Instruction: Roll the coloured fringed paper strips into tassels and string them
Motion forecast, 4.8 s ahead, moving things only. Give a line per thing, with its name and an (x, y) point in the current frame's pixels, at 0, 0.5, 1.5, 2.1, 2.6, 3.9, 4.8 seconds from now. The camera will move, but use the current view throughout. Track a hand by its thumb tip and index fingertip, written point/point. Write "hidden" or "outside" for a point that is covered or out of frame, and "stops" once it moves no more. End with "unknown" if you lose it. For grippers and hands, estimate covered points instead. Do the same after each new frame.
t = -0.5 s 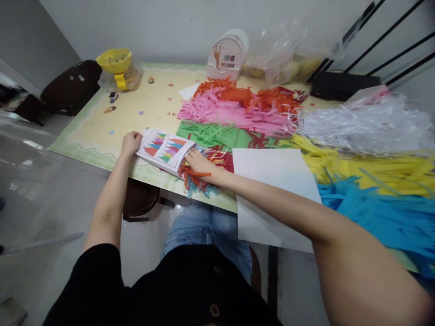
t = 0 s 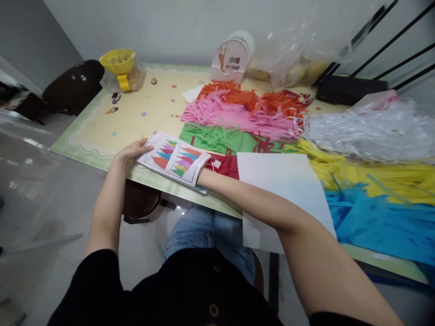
white packet printed with tassel garlands: (173, 159) (162, 144) (218, 147) (226, 142) (217, 145) (242, 150) (225, 175)
left hand: (156, 149)/(156, 146) (140, 149)/(139, 144) (188, 168)/(183, 144) (215, 159)/(202, 145) (213, 161)/(200, 147) (219, 141)/(197, 112) (199, 141)/(180, 130)

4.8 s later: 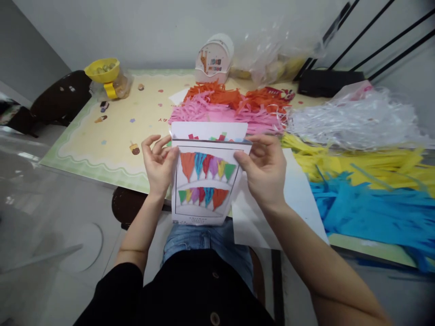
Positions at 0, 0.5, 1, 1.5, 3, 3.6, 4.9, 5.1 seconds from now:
white packet printed with tassel garlands: (206, 178) (204, 184) (203, 185) (209, 199) (209, 220) (204, 216) (210, 221) (209, 222)
left hand: (178, 147)/(162, 137) (177, 149)/(165, 142) (177, 151)/(168, 146) (184, 167)/(177, 163) (192, 187)/(177, 177) (186, 186)/(184, 180) (194, 186)/(189, 178) (195, 186)/(194, 178)
right hand: (231, 156)/(246, 142) (226, 162)/(239, 149) (226, 164)/(238, 151) (230, 169)/(237, 163) (195, 177)/(185, 183) (235, 181)/(239, 170) (235, 190)/(239, 186) (231, 191)/(229, 183)

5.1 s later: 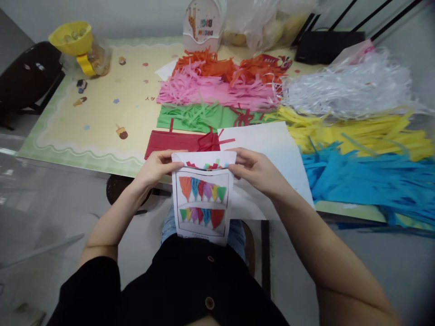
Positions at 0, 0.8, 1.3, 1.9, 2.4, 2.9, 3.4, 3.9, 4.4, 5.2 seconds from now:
white packet printed with tassel garlands: (203, 201) (204, 200) (203, 202) (204, 203) (204, 205) (204, 206) (206, 205) (208, 206) (211, 204) (211, 202)
left hand: (187, 166)/(185, 159) (188, 171)/(195, 169) (190, 169)/(195, 167) (192, 167)/(199, 169) (189, 167)/(200, 168) (196, 176)/(199, 168) (210, 171)/(210, 170) (232, 170)/(232, 171) (208, 174)/(208, 168) (180, 164)/(179, 164)
right hand: (224, 169)/(222, 161) (221, 170)/(211, 167) (221, 165)/(210, 167) (220, 168)/(211, 172) (221, 169)/(212, 172) (225, 177)/(210, 167) (228, 176)/(218, 160) (229, 180)/(224, 150) (236, 176)/(221, 166) (229, 173)/(226, 171)

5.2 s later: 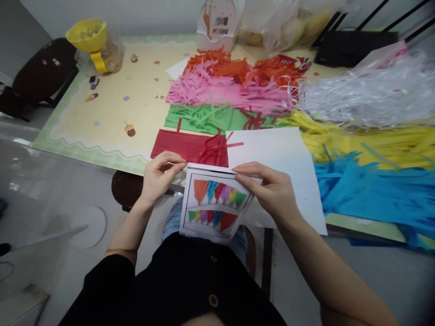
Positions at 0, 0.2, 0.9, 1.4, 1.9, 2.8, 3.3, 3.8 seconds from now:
left hand: (186, 164)/(184, 164) (187, 165)/(183, 166) (190, 167)/(183, 166) (202, 174)/(199, 174) (200, 173)/(199, 169) (194, 174)/(195, 168) (196, 175)/(192, 168) (189, 164)/(190, 164)
right hand: (235, 176)/(232, 174) (235, 176)/(232, 175) (236, 166)/(230, 175) (236, 159)/(236, 174) (193, 160)/(188, 157) (198, 161)/(188, 159) (205, 166)/(204, 170) (251, 169)/(258, 166)

